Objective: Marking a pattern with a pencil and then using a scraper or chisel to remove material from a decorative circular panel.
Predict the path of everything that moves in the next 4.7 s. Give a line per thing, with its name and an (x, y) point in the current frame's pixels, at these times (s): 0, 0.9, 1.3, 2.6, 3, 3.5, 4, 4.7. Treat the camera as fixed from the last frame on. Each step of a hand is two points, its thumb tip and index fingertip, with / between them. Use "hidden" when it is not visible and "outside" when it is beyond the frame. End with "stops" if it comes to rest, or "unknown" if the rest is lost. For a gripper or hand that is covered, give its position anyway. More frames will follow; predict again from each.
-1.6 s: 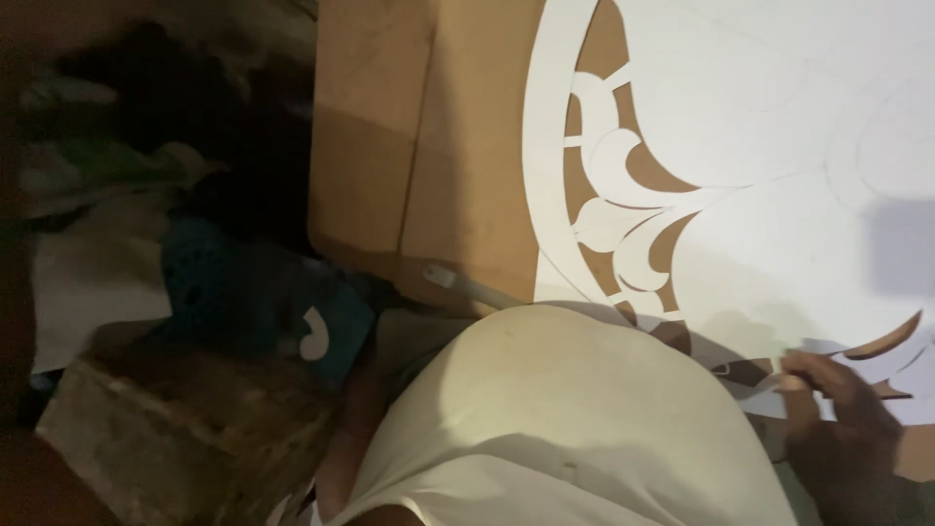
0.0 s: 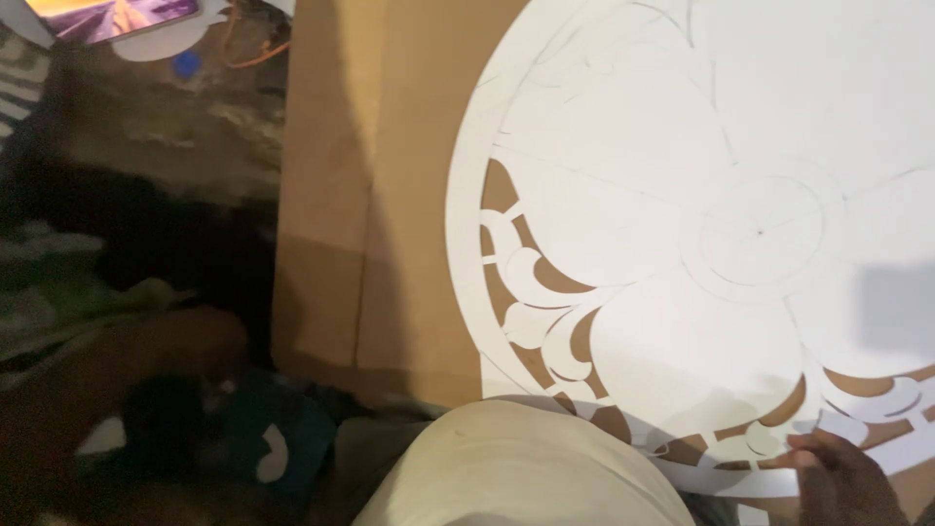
white circular panel with cut-out pattern: (760, 232) (770, 246) (796, 224) (846, 103) (835, 105) (852, 58) stops
flat metal chisel blade with orange marks: hidden (694, 456) (870, 437) (892, 366) (699, 404) (749, 335) (741, 223) (727, 210)
right hand: (800, 453)/(802, 452) (646, 452)/(643, 400) (822, 423)/(825, 395) (830, 350)/(819, 336) (645, 386)/(640, 372) (660, 303)/(676, 280) (658, 203)/(654, 206) (647, 199)/(642, 203)

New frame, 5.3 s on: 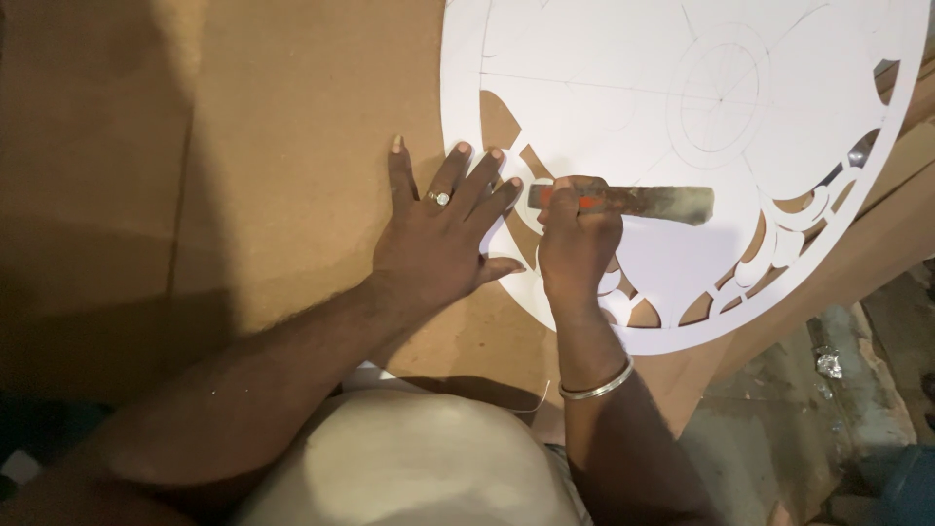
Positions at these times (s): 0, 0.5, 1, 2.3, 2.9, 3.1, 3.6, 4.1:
flat metal chisel blade with orange marks: (621, 200) (623, 179) (621, 180) (611, 188) (602, 201) (599, 202) (620, 189) (623, 196)
right hand: (562, 187)/(548, 203) (559, 177)/(540, 192) (557, 179)/(541, 194) (544, 191)/(538, 202) (541, 206)/(537, 211) (539, 211)/(535, 216) (551, 206)/(545, 213) (558, 187)/(544, 199)

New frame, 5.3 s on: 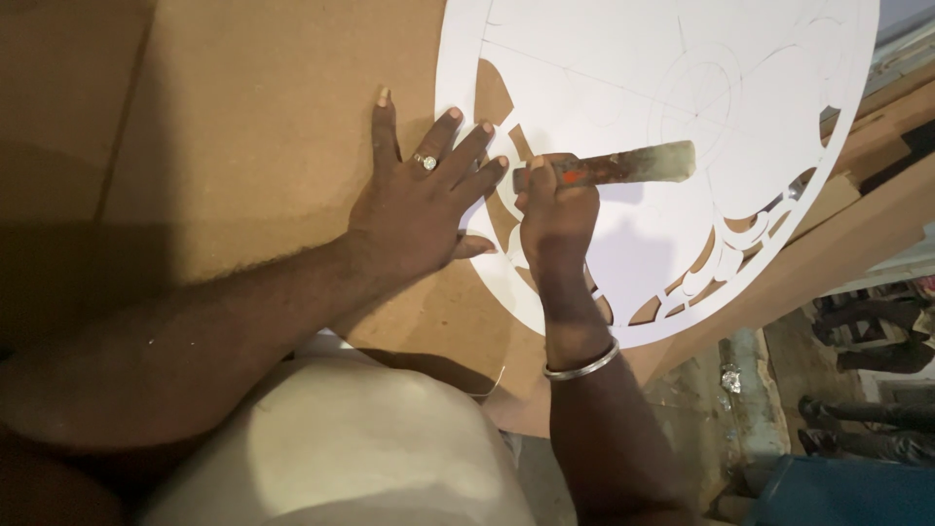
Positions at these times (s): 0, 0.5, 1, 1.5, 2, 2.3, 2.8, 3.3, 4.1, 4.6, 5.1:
flat metal chisel blade with orange marks: (605, 169) (599, 172) (592, 180) (599, 193) (590, 192) (589, 192) (588, 185) (588, 182) (591, 178) (590, 175) (575, 145)
left hand: (489, 251)/(500, 160) (490, 249)/(498, 158) (486, 250)/(496, 157) (487, 249)/(497, 157) (487, 227)/(498, 155) (487, 187)/(487, 160) (488, 181)/(494, 160) (484, 170)/(492, 153) (473, 182)/(481, 148) stops
right hand: (541, 162)/(525, 172) (534, 168)/(522, 178) (527, 182)/(520, 191) (531, 189)/(524, 195) (529, 185)/(518, 185) (527, 176)/(518, 174) (525, 170)/(514, 171) (524, 168)/(514, 166) (530, 156)/(519, 156) (530, 156)/(518, 158) (512, 156)/(505, 169)

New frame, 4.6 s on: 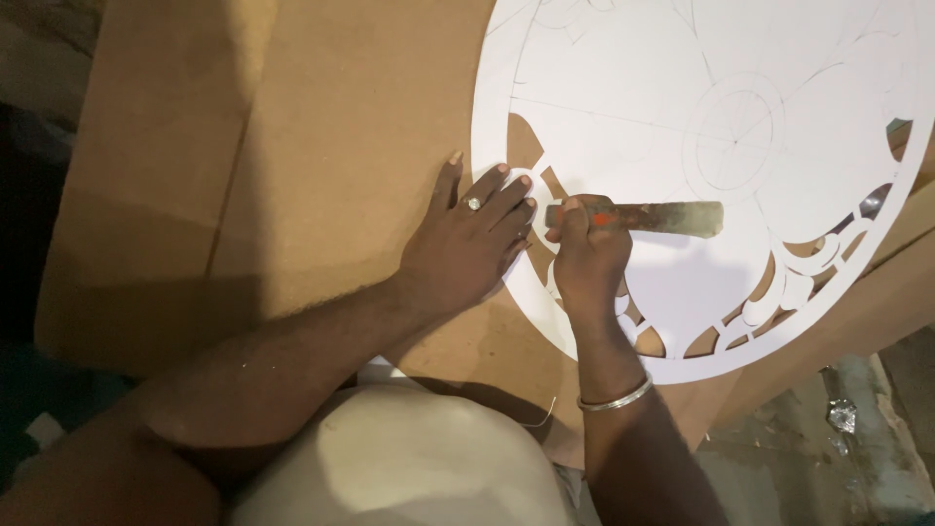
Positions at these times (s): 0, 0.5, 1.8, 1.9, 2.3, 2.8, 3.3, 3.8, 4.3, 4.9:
flat metal chisel blade with orange marks: (634, 218) (616, 192) (624, 216) (622, 216) (627, 217) (630, 214) (624, 169) (619, 195) (622, 233) (639, 242)
left hand: (523, 243)/(526, 205) (522, 242)/(524, 204) (520, 243)/(523, 206) (520, 243)/(523, 207) (521, 236)/(519, 213) (524, 235)/(521, 212) (525, 230)/(523, 206) (521, 231)/(518, 205) (517, 211)/(504, 152) (508, 157)/(539, 192)
right hand: (573, 206)/(563, 208) (555, 208)/(551, 219) (560, 212)/(554, 217) (559, 213)/(551, 217) (564, 213)/(554, 215) (569, 203)/(558, 207) (564, 184)/(557, 208) (559, 200)/(549, 209) (558, 212)/(554, 209) (577, 222)/(569, 220)

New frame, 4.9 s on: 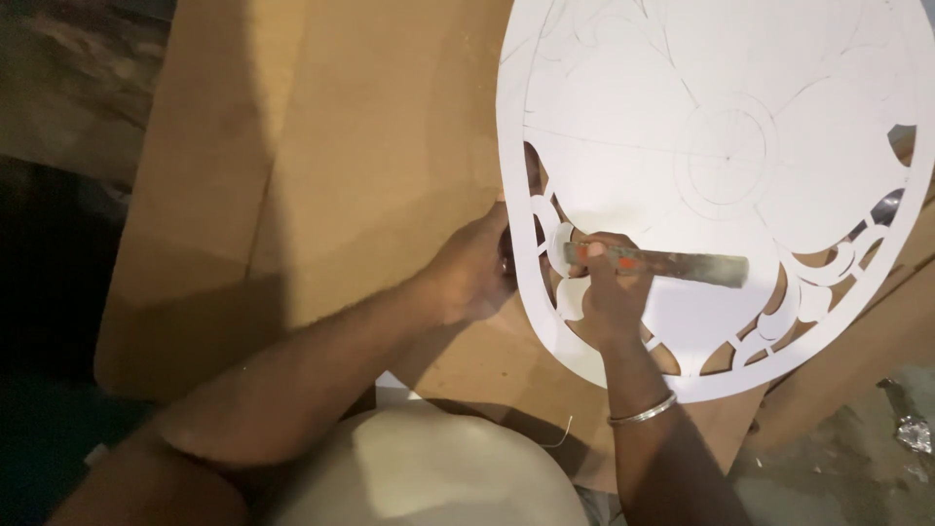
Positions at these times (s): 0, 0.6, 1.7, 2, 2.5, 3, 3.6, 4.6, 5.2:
white circular panel with cut-out pattern: (728, 158) (733, 159) (730, 152) (725, 156) (710, 154) (734, 169) (718, 165) (719, 276) (718, 264)
flat metal chisel blade with orange marks: (656, 263) (653, 260) (652, 262) (650, 266) (654, 270) (689, 287) (679, 289) (636, 385) (663, 399)
left hand: (514, 193)/(548, 222) (544, 233)/(560, 244) (557, 259)/(567, 252) (556, 258)/(566, 247) (551, 251)/(558, 244) (539, 315)/(557, 269) (514, 328)/(529, 290) (507, 366)/(521, 308) (506, 368)/(516, 308)
right hand: (591, 247)/(584, 246) (586, 250)/(580, 248) (589, 252)/(582, 247) (586, 252)/(579, 247) (608, 248)/(597, 244) (655, 263)/(642, 242) (633, 261)/(623, 244) (573, 364)/(571, 344) (602, 365)/(602, 345)

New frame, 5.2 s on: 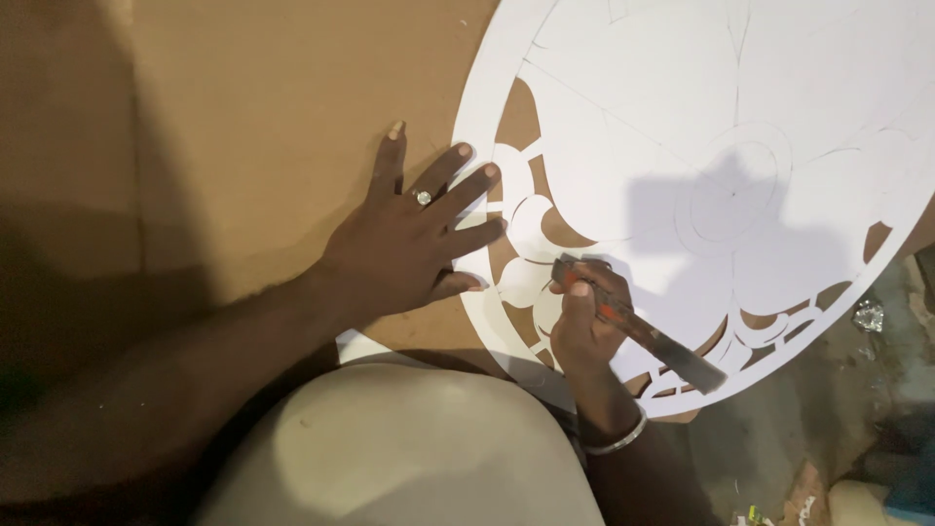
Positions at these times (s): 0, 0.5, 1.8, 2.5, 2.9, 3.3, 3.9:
white circular panel with cut-out pattern: (733, 194) (733, 194) (744, 159) (743, 182) (698, 101) (617, 94) (613, 81)
flat metal chisel blade with orange marks: (638, 327) (642, 302) (693, 308) (669, 328) (676, 300) (667, 276) (686, 203)
left hand: (477, 290)/(494, 221) (487, 290)/(507, 224) (482, 165)/(517, 86) (480, 318)/(510, 241) (467, 361)/(485, 291) (504, 265)/(527, 208) (522, 243)/(550, 165)
right hand: (580, 288)/(581, 266) (574, 266)/(570, 250) (652, 252)/(655, 238) (630, 272)/(631, 256) (648, 232)/(653, 213) (631, 217)/(638, 200) (612, 178)/(606, 174)

